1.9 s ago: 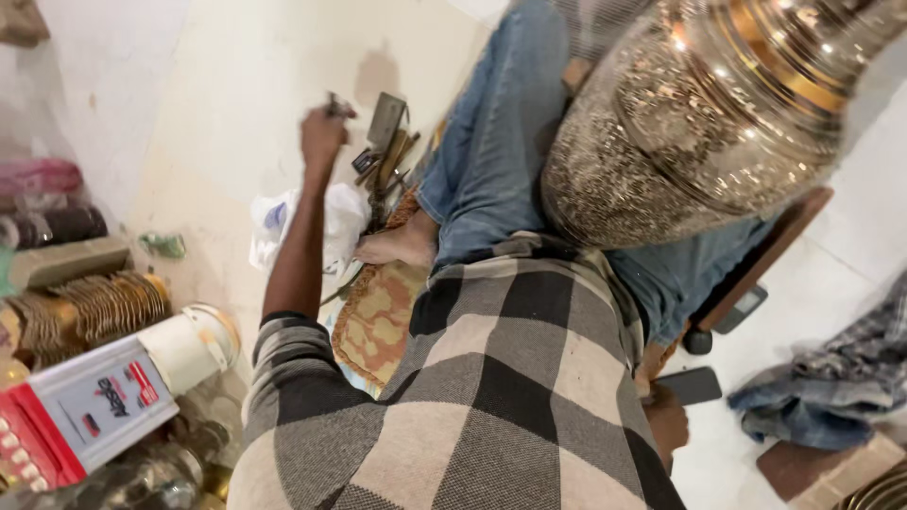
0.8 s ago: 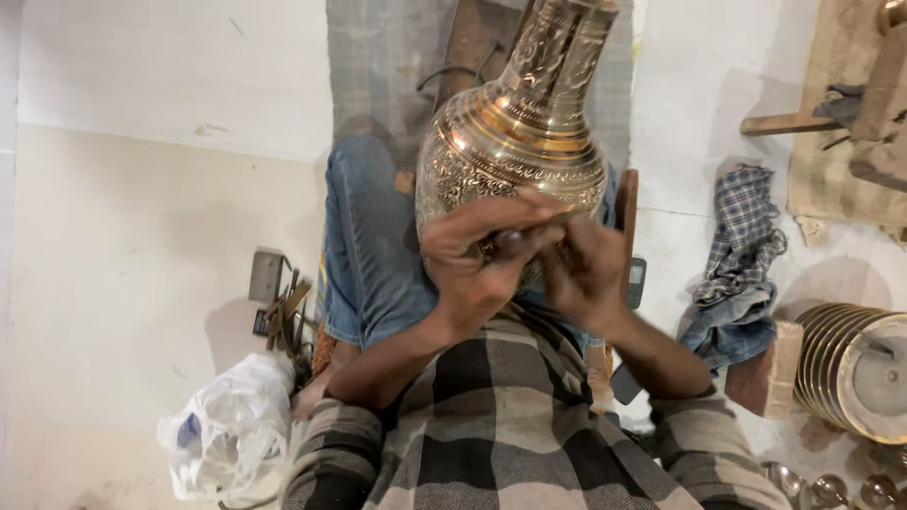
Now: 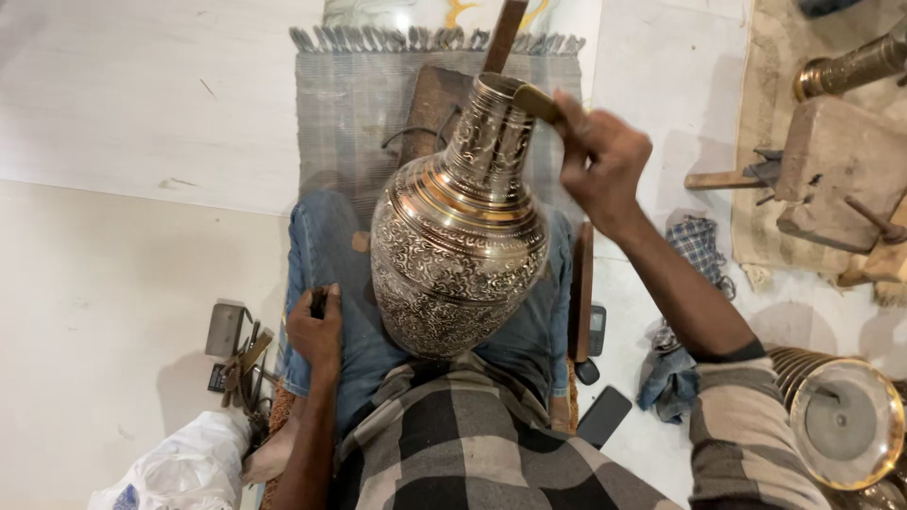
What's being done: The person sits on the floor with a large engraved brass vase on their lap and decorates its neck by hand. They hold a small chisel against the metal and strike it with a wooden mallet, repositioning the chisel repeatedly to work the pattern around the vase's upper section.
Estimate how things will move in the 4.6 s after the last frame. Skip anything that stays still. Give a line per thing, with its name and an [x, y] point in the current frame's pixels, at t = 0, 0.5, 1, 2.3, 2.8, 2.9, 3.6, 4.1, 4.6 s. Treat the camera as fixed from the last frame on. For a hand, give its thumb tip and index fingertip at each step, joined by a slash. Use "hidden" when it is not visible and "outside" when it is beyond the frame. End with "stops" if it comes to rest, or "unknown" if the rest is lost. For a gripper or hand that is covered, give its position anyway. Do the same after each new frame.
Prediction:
small dark-handled chisel: [317, 302] [327, 302] [336, 184] [369, 167] [378, 168] [380, 170] [387, 176] hidden hidden
flat brass strip: [550, 113] [523, 144] [485, 144] [524, 151] [495, 177] [533, 118] [478, 120] [550, 186] [557, 174]
left hand: [334, 289]/[327, 289] [342, 286]/[337, 289] [356, 180]/[335, 151] [400, 182]/[392, 163] [414, 186]/[404, 168] [416, 186]/[407, 168] [420, 192]/[416, 172] [468, 136]/[479, 159] [406, 141]/[428, 150]
right hand: [548, 121]/[551, 90] [528, 143]/[512, 134] [523, 154]/[478, 134] [543, 124]/[524, 140] [542, 171]/[514, 160] [561, 131]/[546, 110] [486, 127]/[519, 130] [556, 188]/[539, 198] [567, 175]/[566, 162]

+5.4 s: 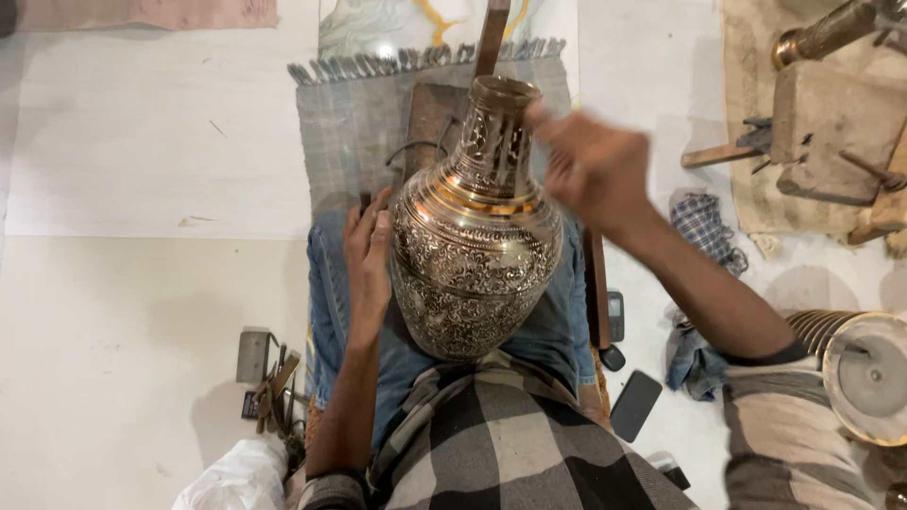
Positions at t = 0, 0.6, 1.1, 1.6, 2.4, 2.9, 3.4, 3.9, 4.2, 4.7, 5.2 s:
small dark-handled chisel: hidden hidden hidden [382, 173] [346, 195] [329, 245] [423, 144] [356, 175] [336, 206] [334, 194] [462, 112]
flat brass strip: [527, 111] [486, 118] [575, 182] [539, 127] [553, 138] [562, 145] [594, 225] [556, 163] [589, 164] [630, 165] [610, 247]
left hand: [382, 215]/[385, 193] [419, 134]/[442, 141] [459, 134]/[477, 142] [407, 176]/[400, 163] [373, 192]/[381, 191] [347, 225]/[345, 229] [431, 147]/[446, 143] [372, 176]/[389, 171] [351, 205]/[363, 197] [342, 207]/[335, 179] [479, 137]/[471, 91]
right hand: [547, 125]/[522, 107] [527, 137]/[484, 122] [578, 198]/[593, 170] [534, 114]/[521, 101] [445, 101]/[457, 110] [585, 153]/[579, 102] [585, 237]/[579, 235] [574, 177]/[569, 160] [489, 138]/[476, 116] [639, 177]/[629, 180] [581, 266]/[608, 240]

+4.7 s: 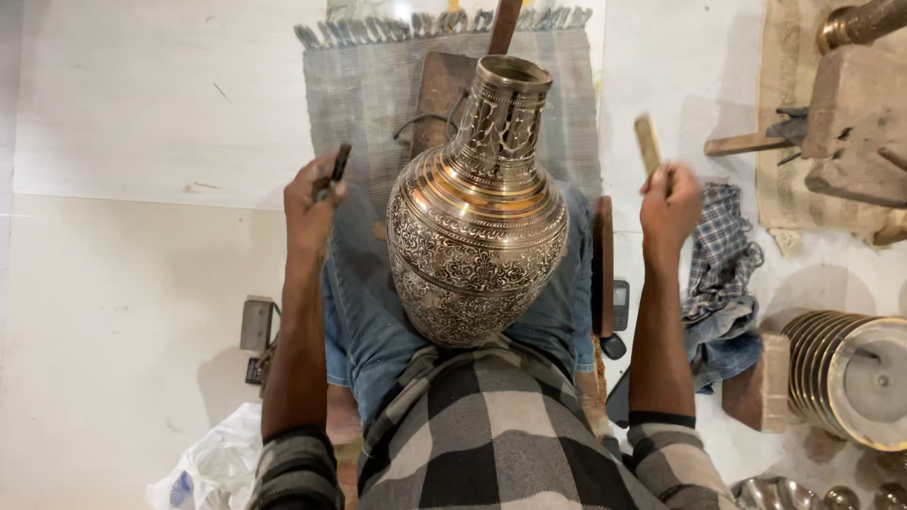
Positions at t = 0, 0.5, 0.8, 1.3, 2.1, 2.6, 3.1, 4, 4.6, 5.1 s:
small dark-handled chisel: [339, 167] [471, 91] [478, 108] [482, 111] [482, 109] [484, 114] [483, 108] [491, 106] [498, 106] [497, 94]
flat brass strip: [649, 150] [621, 234] hidden hidden [622, 240] stops
wooden bar mallet: [604, 266] [604, 266] [620, 253] [590, 118] [694, 87] [605, 88] [646, 73] [642, 79] [618, 63] [618, 66]
left hand: [347, 180]/[340, 151] [487, 118]/[481, 69] [486, 121]/[491, 86] [470, 111]/[492, 93] [462, 117]/[483, 88] [465, 106]/[486, 81] [482, 114]/[488, 85] [475, 112]/[498, 88] [465, 119]/[502, 84] [482, 103]/[497, 70]
right hand: [657, 163]/[647, 166] [589, 252]/[619, 227] [607, 243]/[621, 235] [586, 217]/[601, 200] [653, 121]/[693, 134] [679, 153]/[678, 134] [675, 138]/[685, 143] [680, 159]/[696, 163] [659, 140]/[679, 102] [643, 107]/[663, 97]

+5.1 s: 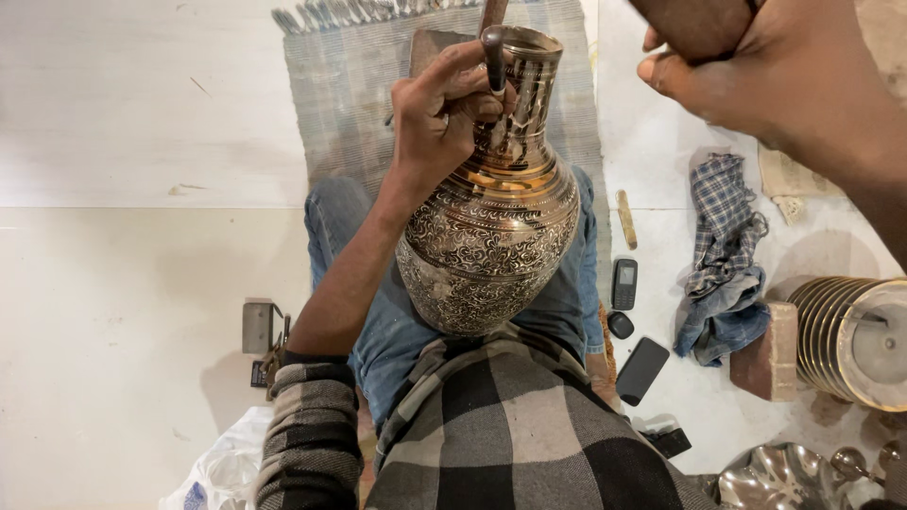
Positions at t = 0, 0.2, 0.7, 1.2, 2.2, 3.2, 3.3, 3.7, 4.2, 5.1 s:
small dark-handled chisel: [496, 72] [503, 75] [510, 70] [514, 77] [541, 106] [545, 112] [549, 115] [550, 118] [552, 123] [543, 96]
wooden bar mallet: [694, 23] [587, 24] [595, 12] [638, 105] [764, 84] [685, 127] [712, 129] [741, 140] [695, 154] [673, 109]
left hand: [480, 82]/[496, 45] [469, 90]/[495, 42] [489, 90]/[506, 48] [502, 84]/[512, 54] [491, 99]/[536, 83] [506, 95]/[551, 85] [495, 98]/[553, 82] [500, 101]/[554, 90] [491, 104]/[554, 92] [501, 92]/[539, 70]
right hand: [656, 77]/[676, 65] [676, 94]/[695, 82] [686, 64]/[700, 52] [604, 168]/[624, 157] [692, 144]/[711, 135] [692, 171]/[713, 169] [712, 169]/[731, 165] [715, 175]/[728, 170] [724, 198]/[743, 198] [709, 145]/[732, 158]

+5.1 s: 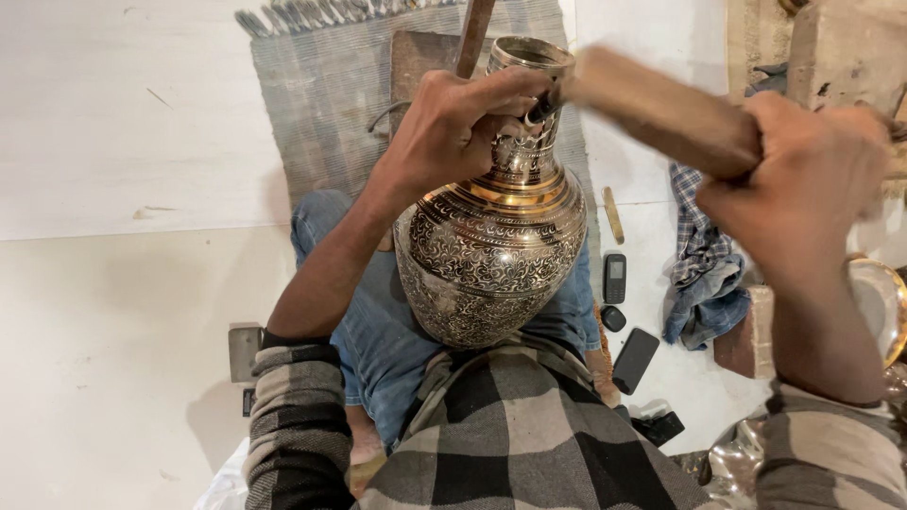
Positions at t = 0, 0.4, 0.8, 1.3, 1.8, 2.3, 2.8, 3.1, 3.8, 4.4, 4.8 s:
small dark-handled chisel: [543, 105] [534, 94] [536, 95] [536, 98] [540, 93] [540, 97] [548, 95] [543, 79] [514, 56] [570, 102] [585, 105]
wooden bar mallet: [673, 116] [675, 90] [719, 60] [665, 84] [745, 63] [667, 87] [736, 83] [814, 75] [669, 63] [629, 203] [736, 159]
left hand: [497, 101]/[540, 79] [494, 89]/[531, 66] [498, 96]/[531, 69] [495, 92]/[539, 65] [494, 101]/[536, 75] [495, 89]/[537, 69] [496, 91]/[539, 72] [503, 89]/[535, 56] [498, 71]/[516, 38] [522, 80]/[581, 77] [518, 85]/[584, 73]
right hand: [710, 150]/[733, 163] [654, 150]/[675, 136] [736, 120]/[746, 83] [722, 131]/[737, 105] [726, 117]/[748, 106] [720, 126]/[749, 114] [703, 148]/[717, 127] [712, 104]/[727, 104] [703, 116]/[736, 111] [586, 240]/[608, 233] [650, 195]/[668, 188]

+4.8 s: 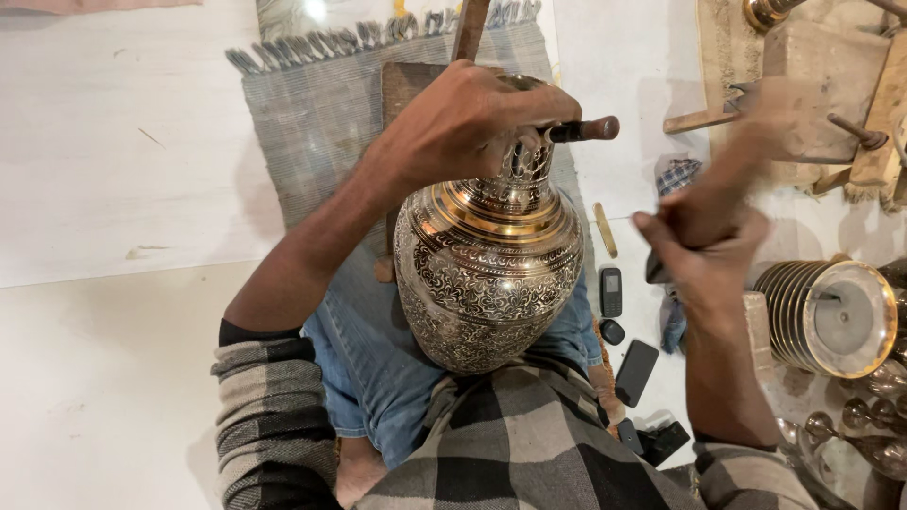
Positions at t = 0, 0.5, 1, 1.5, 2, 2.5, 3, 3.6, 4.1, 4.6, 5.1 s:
small dark-handled chisel: [575, 132] [574, 143] [565, 154] [566, 164] [564, 173] [570, 153] [564, 161] [567, 159] [568, 164] [567, 169] [567, 176]
wooden bar mallet: [723, 177] [785, 175] [669, 181] [730, 201] [697, 240] [721, 217] [735, 243] [738, 227] [653, 215] [690, 227] [722, 268]
left hand: [509, 114]/[572, 102] [503, 127]/[575, 113] [505, 132]/[569, 129] [505, 129]/[572, 136] [499, 130]/[571, 141] [502, 129]/[572, 124] [497, 134]/[567, 132] [508, 121]/[574, 128] [502, 123]/[569, 139] [516, 125]/[574, 139] [506, 130]/[570, 144]
right hand: [643, 214]/[660, 206] [678, 196]/[694, 199] [680, 218]/[696, 210] [673, 206]/[691, 206] [665, 220]/[685, 222] [636, 218]/[647, 227] [662, 223]/[684, 221] [637, 227]/[651, 228] [652, 224]/[664, 225] [647, 234]/[660, 229] [641, 239]/[656, 238]

